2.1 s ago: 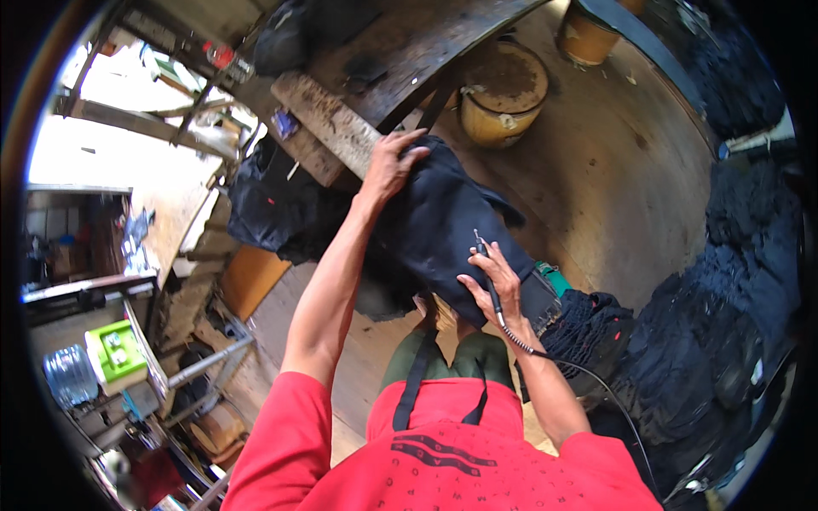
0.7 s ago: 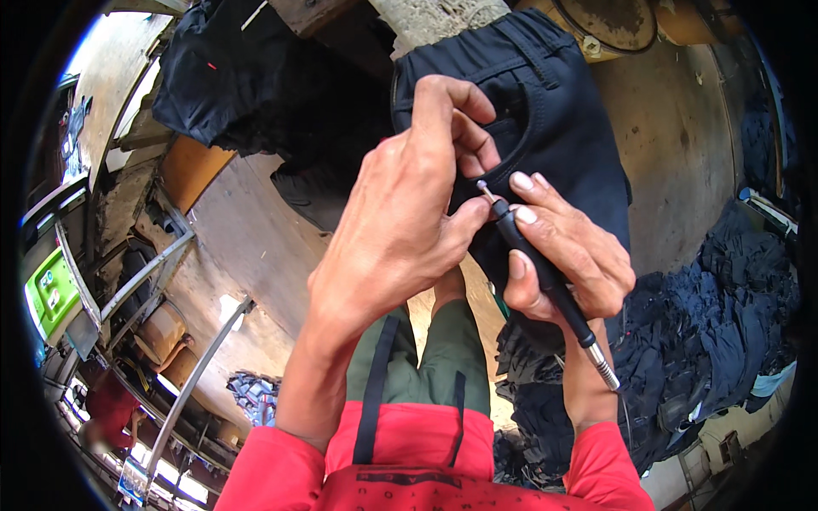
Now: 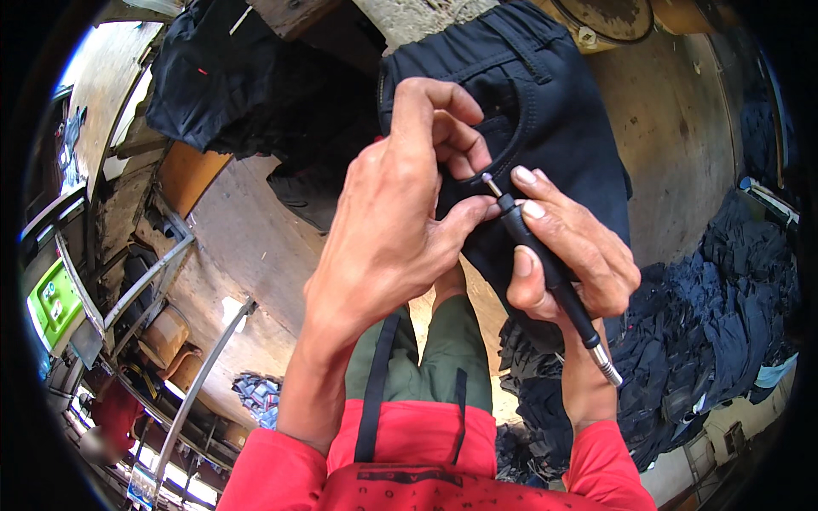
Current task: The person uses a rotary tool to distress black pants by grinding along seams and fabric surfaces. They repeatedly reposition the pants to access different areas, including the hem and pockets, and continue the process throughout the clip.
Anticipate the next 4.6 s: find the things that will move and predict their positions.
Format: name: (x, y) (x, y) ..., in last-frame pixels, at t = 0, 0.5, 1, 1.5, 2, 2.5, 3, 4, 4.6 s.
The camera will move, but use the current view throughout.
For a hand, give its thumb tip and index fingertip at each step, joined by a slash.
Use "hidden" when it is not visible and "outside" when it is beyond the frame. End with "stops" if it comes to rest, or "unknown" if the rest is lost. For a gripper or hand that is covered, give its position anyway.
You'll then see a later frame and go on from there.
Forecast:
black rotary tool handpiece: (547, 266) (554, 256) (562, 247) (566, 236) (570, 226) (566, 237) (557, 255) (610, 352) (575, 330)
black short pants: (537, 153) (545, 148) (549, 145) (551, 139) (556, 134) (552, 140) (545, 145) (548, 200) (564, 187)
left hand: (478, 198)/(464, 113) (491, 207)/(456, 110) (492, 208)/(446, 108) (494, 211)/(435, 101) (495, 216)/(458, 102) (497, 213)/(434, 89) (497, 210)/(437, 87) (529, 164)/(440, 14) (574, 183)/(567, 154)
right hand: (523, 232)/(530, 202) (532, 227)/(541, 194) (542, 222)/(555, 183) (541, 211)/(558, 172) (543, 204)/(560, 162) (541, 215)/(556, 177) (534, 229)/(542, 192) (589, 294)/(610, 270) (562, 289)/(582, 285)

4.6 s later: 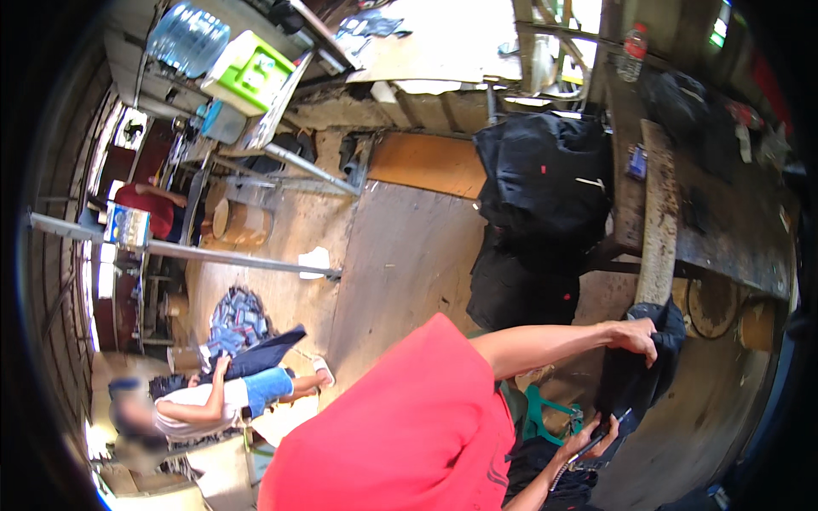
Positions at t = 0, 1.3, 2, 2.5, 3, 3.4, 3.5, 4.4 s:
black rotary tool handpiece: (593, 442) (638, 420) (629, 368) (632, 348) (632, 350) (631, 356) stops
black short pants: (639, 368) (636, 334) (644, 324) stops
left hand: (647, 364)/(649, 356) (639, 297)/(640, 273) (638, 309)/(639, 284) (642, 307)/(641, 293) stops
right hand: (602, 417)/(613, 419) (641, 391)/(650, 396) (627, 356)/(643, 344) (630, 333)/(639, 322) (630, 336)/(638, 325) (629, 343)/(638, 331) stops

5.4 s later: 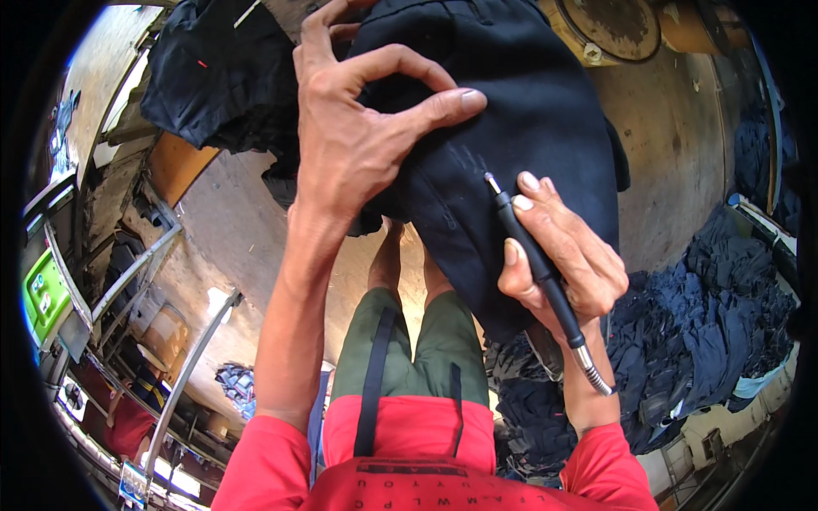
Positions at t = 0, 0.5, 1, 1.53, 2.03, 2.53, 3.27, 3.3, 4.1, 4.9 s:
black rotary tool handpiece: (536, 262) (586, 296) (549, 302) (559, 308) (566, 315) (558, 292) (561, 323) (561, 324) (551, 324) (576, 351)
black short pants: (511, 147) (518, 165) (519, 168) (521, 172) (521, 175) (518, 174) (520, 189) (519, 189) (518, 178) (472, 150)
left hand: (471, 110)/(439, 70) (525, 69)/outside (542, 43)/outside (540, 43)/outside (534, 40)/outside (537, 38)/outside (548, 52)/(499, 5) (546, 51)/(497, 4) (538, 40)/outside (497, 303)/(484, 281)
right hand: (517, 229)/(523, 195) (565, 266)/(573, 236) (528, 273)/(535, 251) (541, 282)/(547, 261) (553, 289)/(560, 266) (542, 263)/(553, 237) (551, 299)/(557, 274) (550, 300)/(556, 274) (537, 300)/(545, 275) (565, 329)/(580, 308)

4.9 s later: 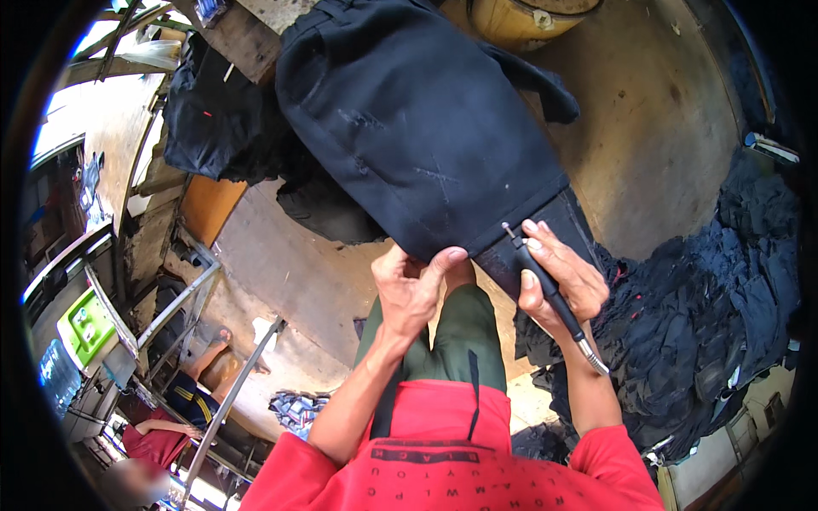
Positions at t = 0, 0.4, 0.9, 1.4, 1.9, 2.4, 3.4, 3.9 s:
black rotary tool handpiece: (546, 285) (524, 299) (519, 305) (523, 302) (530, 293) (541, 286) (523, 298) (566, 279)
black short pants: (422, 128) (429, 140) (436, 143) stops
right hand: (529, 262)/(534, 234) (510, 283)/(508, 263) (508, 287)/(501, 267) (513, 283)/(506, 261) (520, 278)/(519, 253) (532, 268)/(535, 241) (512, 284)/(507, 259) (554, 263)/(558, 234)

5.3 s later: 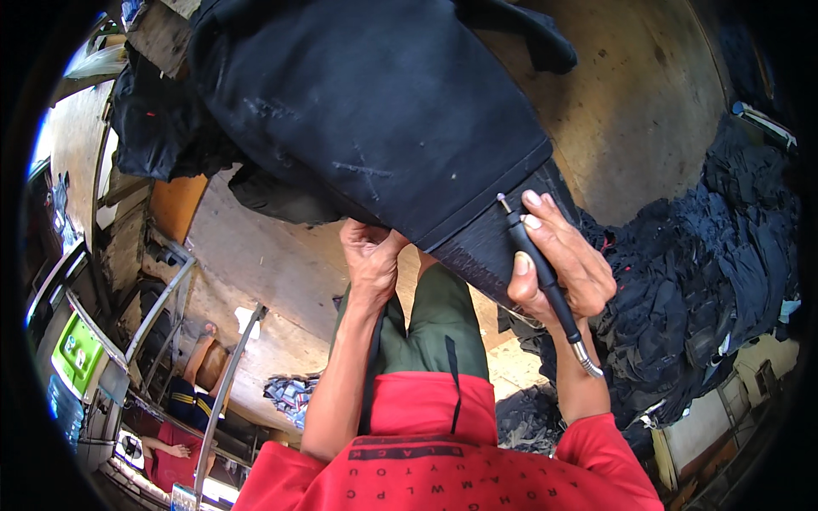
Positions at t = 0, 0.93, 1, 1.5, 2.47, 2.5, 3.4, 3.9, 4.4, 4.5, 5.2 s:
black rotary tool handpiece: (539, 268) (562, 250) (563, 251) (552, 262) (521, 284) (519, 285) (515, 287) (523, 281) (540, 270) (542, 268) (552, 260)
right hand: (527, 246)/(534, 212) (549, 226)/(560, 194) (549, 225)/(560, 193) (539, 241)/(546, 204) (507, 264)/(504, 235) (504, 266)/(501, 237) (501, 269)/(494, 240) (509, 263)/(511, 231) (532, 250)/(533, 216) (534, 251)/(533, 214) (540, 239)/(546, 203)

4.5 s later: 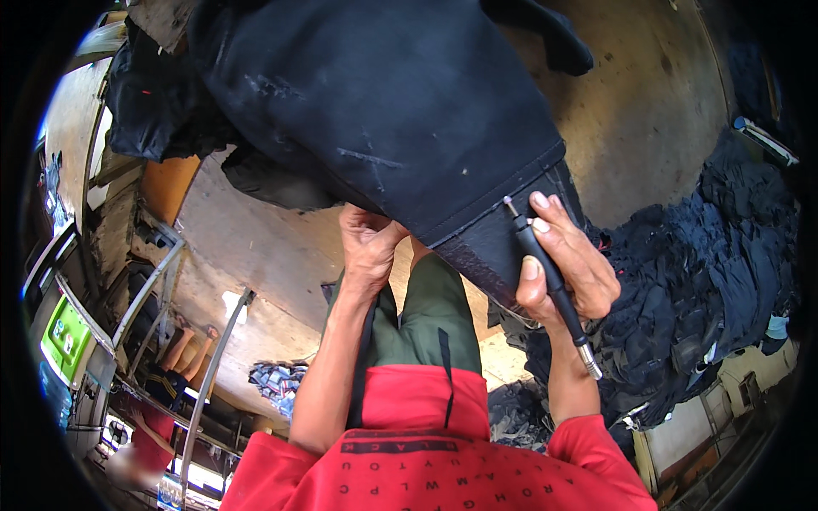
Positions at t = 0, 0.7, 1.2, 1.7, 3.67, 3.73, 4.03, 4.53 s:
black rotary tool handpiece: (546, 271) (556, 263) (566, 254) (570, 254) (594, 201) (578, 180) (564, 154) (609, 330)
black short pants: (386, 102) (383, 104) (382, 103) (381, 99) (378, 79) (385, 73) (398, 64) (540, 266)
left hand: (405, 227)/(398, 196) (409, 222)/(397, 195) (407, 228)/(395, 197) (403, 228)/(394, 194) (279, 51)/(167, 33) (318, 21)/outside outside (520, 132)/(504, 116)
right hand: (538, 253)/(540, 216) (545, 241)/(553, 204) (555, 234)/(566, 199) (556, 232)/(570, 196) (567, 157)/(587, 147) (539, 132)/(572, 121) (543, 121)/(562, 108) (620, 304)/(629, 301)

